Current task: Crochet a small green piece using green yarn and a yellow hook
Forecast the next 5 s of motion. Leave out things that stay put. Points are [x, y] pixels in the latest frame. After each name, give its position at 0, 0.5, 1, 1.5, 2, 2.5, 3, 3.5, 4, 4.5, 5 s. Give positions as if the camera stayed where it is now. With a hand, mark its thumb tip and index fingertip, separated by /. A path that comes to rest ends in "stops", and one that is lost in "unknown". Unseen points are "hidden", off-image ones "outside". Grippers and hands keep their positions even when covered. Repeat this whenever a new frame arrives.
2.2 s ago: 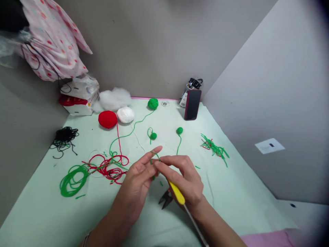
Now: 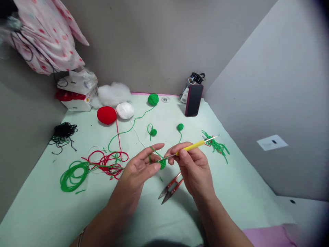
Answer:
yellow-handled crochet hook: [193, 146] [175, 197] [183, 181] [195, 150] [190, 191] [194, 162] [189, 156] [196, 153] [195, 153] [192, 164] [188, 157]
right hand: [180, 149]/[172, 154] [166, 170]/[153, 165] [167, 163]/[156, 160] [177, 150]/[170, 152] [168, 170]/[156, 167] [171, 157]/[165, 157] [173, 156]/[166, 157] [180, 153]/[171, 156] [177, 154]/[168, 158] [171, 158]/[163, 156] [170, 157]/[164, 158]

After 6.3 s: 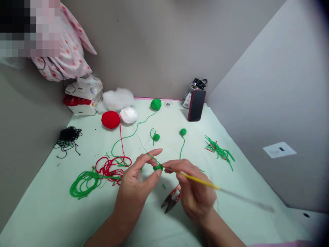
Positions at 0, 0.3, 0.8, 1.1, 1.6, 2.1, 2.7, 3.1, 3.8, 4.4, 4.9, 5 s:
yellow-handled crochet hook: [200, 181] [205, 173] [178, 197] [186, 157] [184, 173] hidden hidden hidden outside outside outside outside
small green crochet piece: [158, 168] [158, 167] [160, 168] [162, 169] [155, 180] hidden hidden outside outside outside outside outside
loose loops of green yarn: [85, 184] [85, 184] [85, 184] [85, 184] [85, 184] [64, 209] [131, 128] [146, 154] stops
left hand: [161, 169]/[158, 155] [160, 160]/[161, 149] [163, 163]/[163, 150] [163, 165]/[165, 155] [151, 162]/[152, 167] unknown
right hand: [177, 175]/[165, 169] [180, 167]/[171, 163] [166, 172]/[157, 169] [173, 157]/[168, 158] [159, 191]/[150, 151] [55, 185]/[86, 164] [150, 147]/[133, 133] outside outside outside outside outside

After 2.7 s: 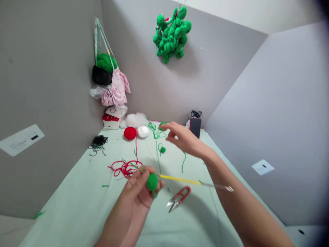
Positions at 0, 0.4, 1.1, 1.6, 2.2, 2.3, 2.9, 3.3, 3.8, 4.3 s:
yellow-handled crochet hook: [181, 180] [211, 196] [211, 192] [216, 203] [212, 226] [218, 207] [209, 194] [202, 189] [194, 232] [206, 208]
small green crochet piece: [152, 182] [185, 200] [183, 196] [174, 196] [178, 200] [173, 196] [172, 194] [177, 199] [173, 198] [177, 200]
loose loops of green yarn: [156, 131] [165, 142] stops
left hand: [154, 169]/[154, 174] [186, 186]/[186, 191] [185, 194]/[180, 180] [178, 194]/[175, 180] [179, 193]/[176, 179] [176, 191]/[172, 177] [176, 191]/[173, 178] [178, 194]/[175, 181] [178, 195]/[171, 178] [179, 197]/[173, 180]
right hand: [167, 140]/[159, 131] [195, 195]/[188, 192] [199, 189]/[193, 191] [199, 199]/[189, 200] [189, 206]/[182, 200] [198, 198]/[189, 195] [194, 192]/[186, 193] [194, 187]/[186, 191] [181, 209]/[172, 200] [183, 199]/[176, 195]

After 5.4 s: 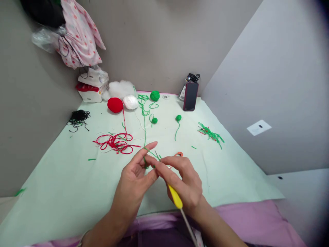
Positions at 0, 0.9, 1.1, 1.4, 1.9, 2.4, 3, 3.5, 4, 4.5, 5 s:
yellow-handled crochet hook: [175, 196] [190, 161] [193, 155] [196, 157] [202, 169] [187, 181] [191, 151] [199, 177] [182, 186] [191, 152] [178, 197]
small green crochet piece: hidden [161, 168] [163, 166] [157, 166] [155, 164] [160, 167] [160, 167] [157, 163] [158, 171] [162, 166] [156, 165]
left hand: [163, 163]/[155, 144] [163, 163]/[160, 149] [163, 162]/[163, 150] [159, 161]/[157, 148] [158, 159]/[157, 147] [160, 159]/[162, 149] [160, 162]/[159, 150] [159, 160]/[159, 147] [161, 158]/[161, 147] [162, 163]/[160, 150] [162, 163]/[155, 146]
right hand: [166, 173]/[153, 168] [175, 160]/[166, 162] [178, 154]/[170, 156] [182, 157]/[171, 159] [180, 163]/[169, 161] [170, 166]/[161, 163] [182, 151]/[172, 156] [175, 166]/[165, 162] [169, 168]/[159, 164] [179, 153]/[171, 155] [166, 175]/[153, 169]

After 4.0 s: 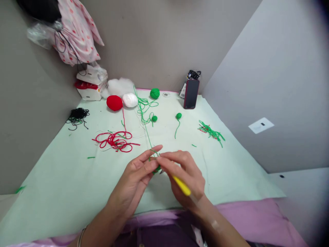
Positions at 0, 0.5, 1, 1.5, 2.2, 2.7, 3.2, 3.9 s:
yellow-handled crochet hook: [181, 185] [191, 150] [177, 196] [193, 163] [190, 149] [199, 173] [192, 202] [195, 189]
small green crochet piece: [157, 169] [161, 164] [156, 163] [162, 166] [161, 165] [156, 163] [157, 159] [158, 165]
left hand: [160, 156]/[161, 145] [161, 161]/[160, 148] [161, 161]/[154, 144] [166, 161]/[162, 147] [162, 161]/[160, 147] [158, 161]/[156, 147] [159, 158]/[152, 141] [159, 157]/[159, 144]
right hand: [168, 166]/[158, 162] [179, 151]/[170, 153] [165, 173]/[151, 167] [171, 161]/[162, 159] [179, 151]/[169, 155] [177, 169]/[164, 166] [168, 176]/[159, 171] [173, 170]/[162, 166]

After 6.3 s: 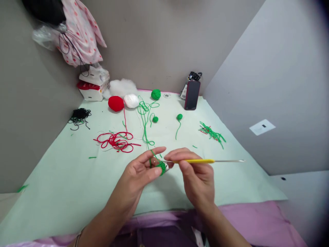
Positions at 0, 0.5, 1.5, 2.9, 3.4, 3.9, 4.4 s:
yellow-handled crochet hook: [197, 161] [194, 151] [190, 176] [201, 154] [192, 151] [202, 161] [181, 208]
small green crochet piece: [161, 168] [157, 170] [161, 163] [157, 162] [161, 167] [157, 166] [159, 164]
right hand: [181, 161]/[171, 162] [186, 150]/[179, 157] [168, 164]/[161, 159] [188, 154]/[180, 155] [184, 150]/[176, 155] [184, 160]/[173, 163] [168, 177]/[157, 173]

